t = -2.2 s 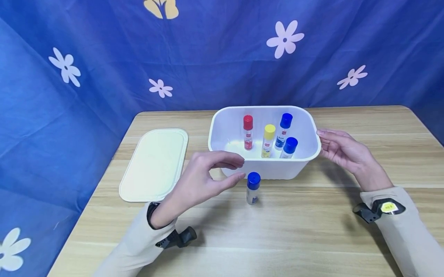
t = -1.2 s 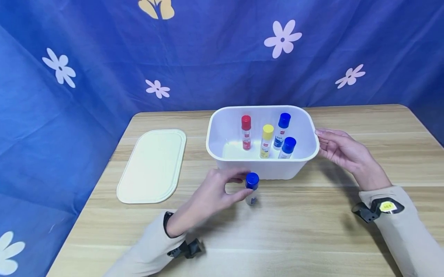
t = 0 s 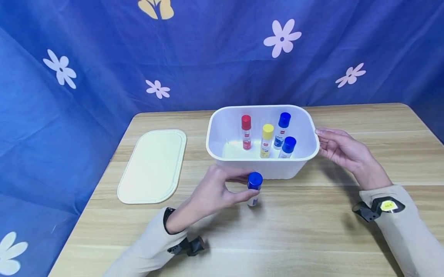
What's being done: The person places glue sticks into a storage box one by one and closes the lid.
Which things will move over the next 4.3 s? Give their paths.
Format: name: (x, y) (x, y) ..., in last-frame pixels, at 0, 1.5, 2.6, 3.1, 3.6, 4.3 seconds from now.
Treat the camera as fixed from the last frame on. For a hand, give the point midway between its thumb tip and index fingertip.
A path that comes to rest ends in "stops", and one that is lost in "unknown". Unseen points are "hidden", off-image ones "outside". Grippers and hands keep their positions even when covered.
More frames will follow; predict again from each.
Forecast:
glue stick with blue cap: (254, 189) (253, 140) (246, 137) (246, 144) (247, 150) (249, 152)
left hand: (247, 186) (245, 131) (238, 129) (237, 137) (237, 146) (238, 148)

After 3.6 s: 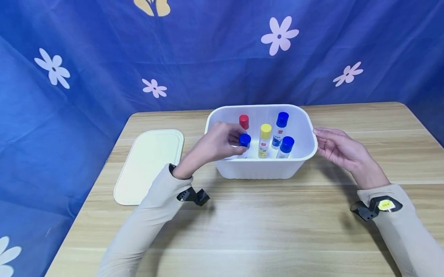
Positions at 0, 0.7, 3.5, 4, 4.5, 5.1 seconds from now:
left hand: (235, 145) (236, 147) (238, 143) (209, 116) (170, 120) (146, 132)

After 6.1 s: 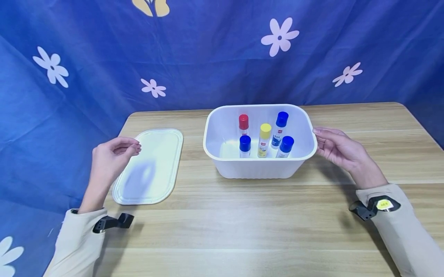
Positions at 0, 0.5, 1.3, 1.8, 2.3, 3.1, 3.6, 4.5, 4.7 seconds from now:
white plastic box lid: (148, 165) (148, 165) (148, 165) (148, 165) (148, 165) (150, 165) (148, 164) (146, 155) (148, 155)
left hand: (124, 144) (105, 151) (110, 164) (104, 171) unknown

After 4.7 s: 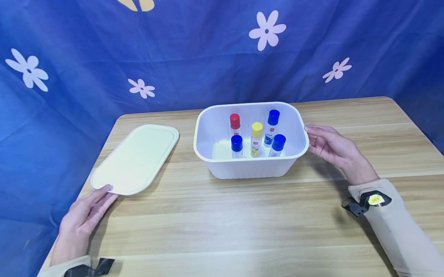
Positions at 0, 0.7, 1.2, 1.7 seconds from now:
white plastic box lid: (137, 158) (134, 148) (131, 136) (136, 128)
left hand: (90, 190) (92, 178) (91, 170) (94, 161)

